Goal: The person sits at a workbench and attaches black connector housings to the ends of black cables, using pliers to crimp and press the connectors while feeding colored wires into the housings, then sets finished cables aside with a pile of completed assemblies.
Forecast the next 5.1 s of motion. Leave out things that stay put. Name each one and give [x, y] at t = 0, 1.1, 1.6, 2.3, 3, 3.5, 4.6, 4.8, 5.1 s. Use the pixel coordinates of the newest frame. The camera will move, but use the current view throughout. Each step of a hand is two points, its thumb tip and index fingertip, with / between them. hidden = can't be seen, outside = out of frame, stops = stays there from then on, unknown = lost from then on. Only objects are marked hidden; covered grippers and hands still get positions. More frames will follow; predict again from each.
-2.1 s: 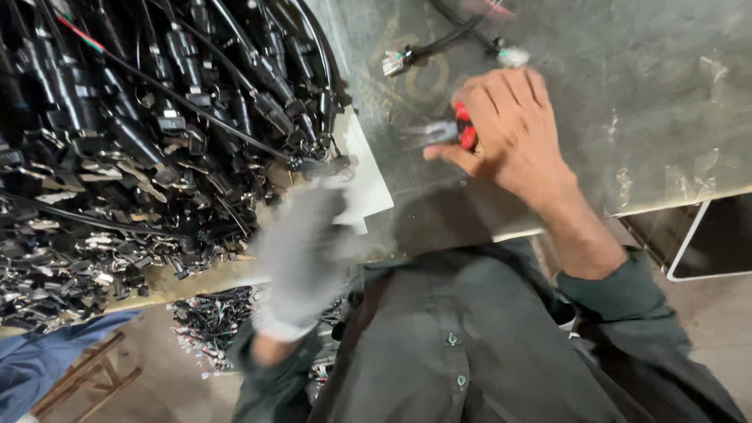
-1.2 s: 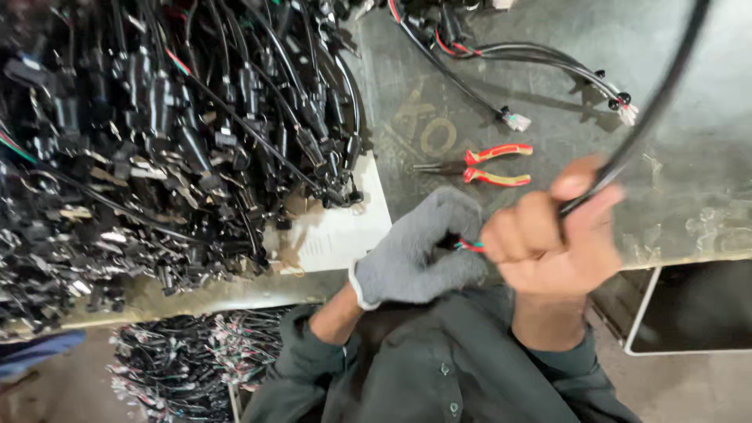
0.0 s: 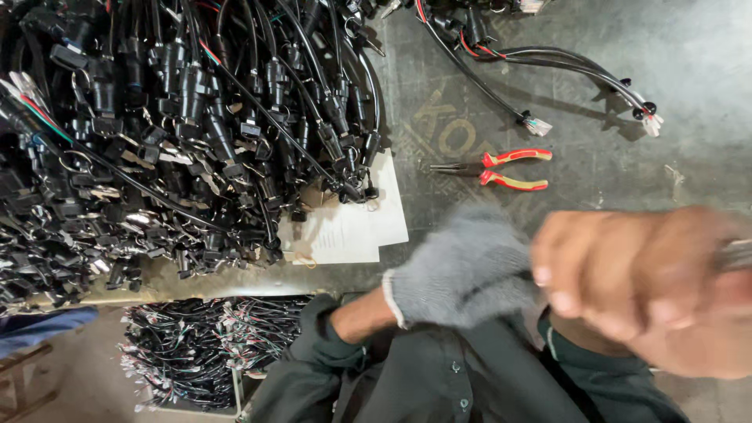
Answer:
red and yellow needle-nose pliers: [486, 169] [486, 169] [486, 169] [486, 169] [486, 169] [486, 169] [524, 178] [489, 216] [483, 220]
black cable with connector housing: [535, 280] [352, 192] [367, 155] [362, 223] [357, 117] [395, 112] [438, 137] [481, 161] [500, 179]
left hand: [519, 302]/[534, 268] [445, 231]/[436, 171] [446, 215]/[437, 181] [448, 265]/[456, 253] [452, 190]/[457, 187] [448, 187]/[455, 183] [446, 223]/[449, 204] [467, 252]/[455, 218] [469, 272]/[460, 211]
right hand: [705, 223]/[639, 236] [468, 223]/[458, 191] [452, 221]/[454, 192] [453, 257]/[438, 240] [455, 226]/[462, 232] [451, 216]/[463, 218] [486, 199]/[495, 185] [480, 222]/[481, 210] [471, 206]/[470, 193]

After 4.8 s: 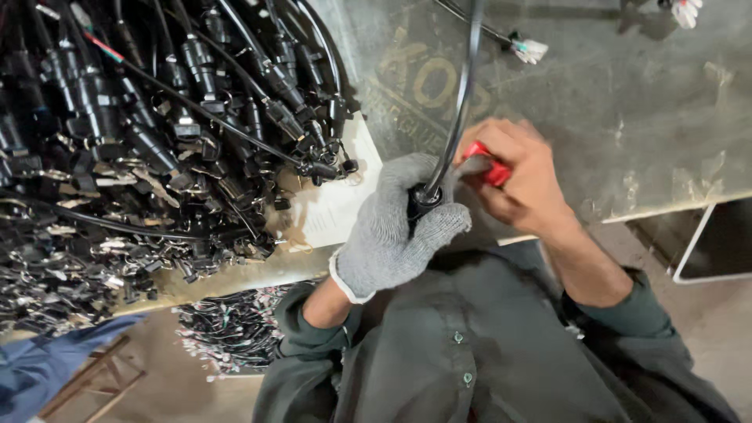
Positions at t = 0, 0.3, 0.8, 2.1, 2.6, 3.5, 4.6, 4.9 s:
red and yellow needle-nose pliers: [484, 165] [476, 173] [482, 179] [493, 201] [490, 196] hidden [492, 198] [473, 185]
black cable with connector housing: [464, 100] [490, 120] [480, 120] [516, 135] [490, 113] [552, 165] [585, 198] [542, 150]
left hand: [459, 215]/[438, 179] [460, 241]/[440, 172] [448, 234]/[436, 158] [458, 251]/[462, 178] [450, 219]/[433, 160] [462, 263]/[477, 189] [451, 243]/[469, 190] [472, 240]/[455, 173]
right hand: [475, 173]/[474, 159] [459, 158]/[454, 144] [445, 177]/[471, 158] [473, 201]/[477, 172] [486, 193]/[499, 184] [445, 200]/[474, 191] [460, 189]/[480, 171] [455, 184]/[470, 170]

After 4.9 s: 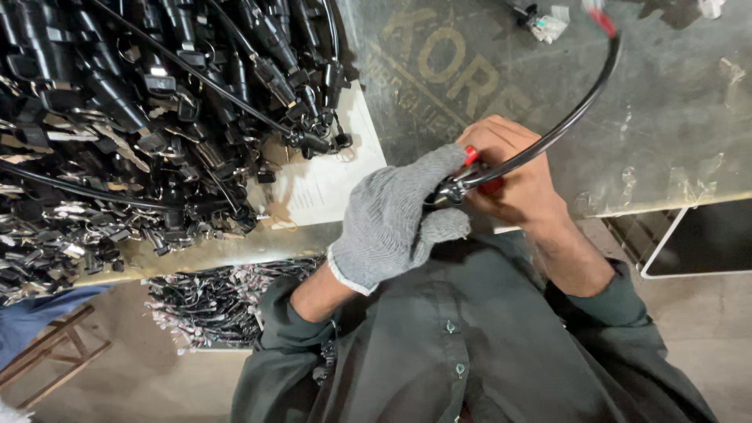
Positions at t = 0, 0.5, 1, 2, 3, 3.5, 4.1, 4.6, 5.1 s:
red and yellow needle-nose pliers: [477, 168] [477, 149] [493, 108] stops
black cable with connector housing: [552, 135] [488, 132] hidden hidden hidden hidden hidden hidden hidden
black cable with connector housing: hidden outside [598, 46] [399, 134] [507, 57] [311, 149] [364, 64] [339, 92] [332, 126]
left hand: [469, 226]/[457, 154] [424, 219]/[402, 166] [239, 143]/[163, 103] [383, 146]/[381, 133] [431, 122]/[443, 98] [439, 170]/[408, 123] [431, 178]/[423, 121] [457, 192]/[461, 142] [452, 197]/[455, 180]
right hand: [453, 166]/[469, 153] [441, 153]/[473, 135] unknown

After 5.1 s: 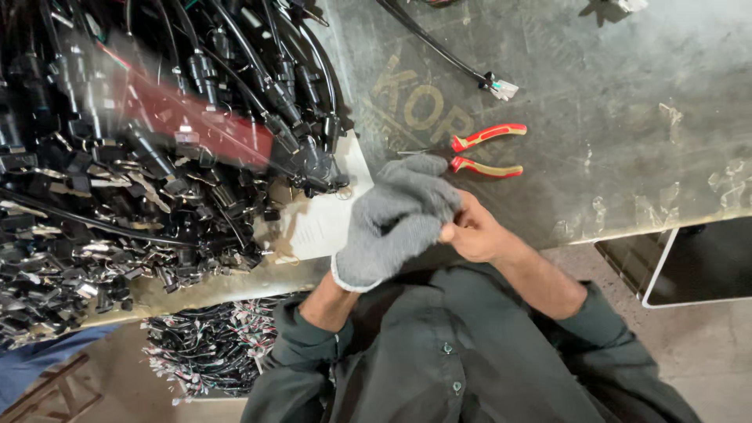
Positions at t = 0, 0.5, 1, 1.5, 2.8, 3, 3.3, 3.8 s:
red and yellow needle-nose pliers: [461, 154] [455, 161] [452, 186] [448, 189] [458, 207] [467, 214] [456, 186] [513, 82]
black cable with connector housing: [329, 170] [379, 87] [483, 132] [440, 116] [529, 173] [517, 146] [484, 98] hidden
left hand: [437, 229]/[439, 214] [383, 171]/[385, 158] [402, 228]/[407, 180] [432, 241]/[401, 168] [437, 264]/[449, 190] [439, 251]/[447, 183] [427, 200]/[404, 135] [130, 186]/[31, 138]
right hand: [434, 223]/[415, 200] [439, 184]/[464, 134] [434, 189]/[443, 169] [439, 199]/[437, 174] [422, 211]/[447, 197] [432, 215]/[443, 190] [446, 184]/[458, 168] [398, 12]/outside

